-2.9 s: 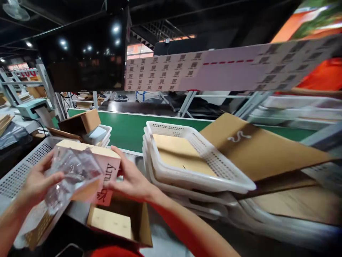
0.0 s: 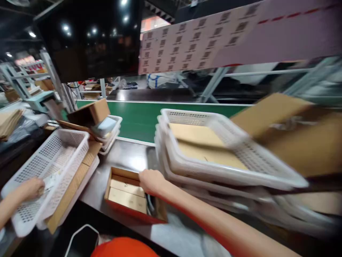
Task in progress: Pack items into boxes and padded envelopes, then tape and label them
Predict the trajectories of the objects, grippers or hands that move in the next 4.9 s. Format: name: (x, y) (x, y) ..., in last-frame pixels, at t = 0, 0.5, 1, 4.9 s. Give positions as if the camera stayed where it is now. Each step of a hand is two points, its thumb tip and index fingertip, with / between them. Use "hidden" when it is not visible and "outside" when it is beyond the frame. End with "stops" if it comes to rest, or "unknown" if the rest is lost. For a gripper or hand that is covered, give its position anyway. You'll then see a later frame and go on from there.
brown Sbeauty shipping carton: (133, 196) (133, 196) (134, 198) (135, 213)
yellow tape dispenser with tape roll: hidden (236, 254) (236, 254) (141, 204)

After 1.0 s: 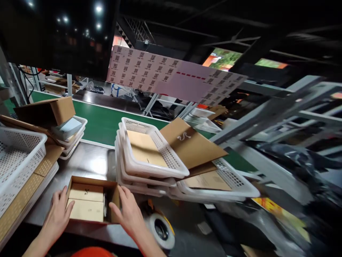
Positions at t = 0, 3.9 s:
brown Sbeauty shipping carton: (93, 201) (92, 216)
yellow tape dispenser with tape roll: (159, 227) (100, 208)
left hand: (70, 198)/(67, 187) (87, 186)/(83, 202)
right hand: (111, 203)/(113, 190) (106, 227)/(97, 208)

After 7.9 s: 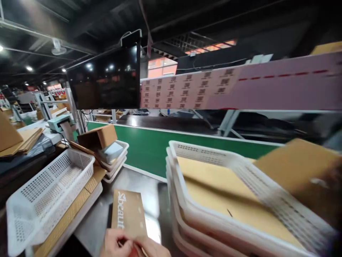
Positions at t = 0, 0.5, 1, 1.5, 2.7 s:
white shipping label: hidden hidden outside outside (128, 222)

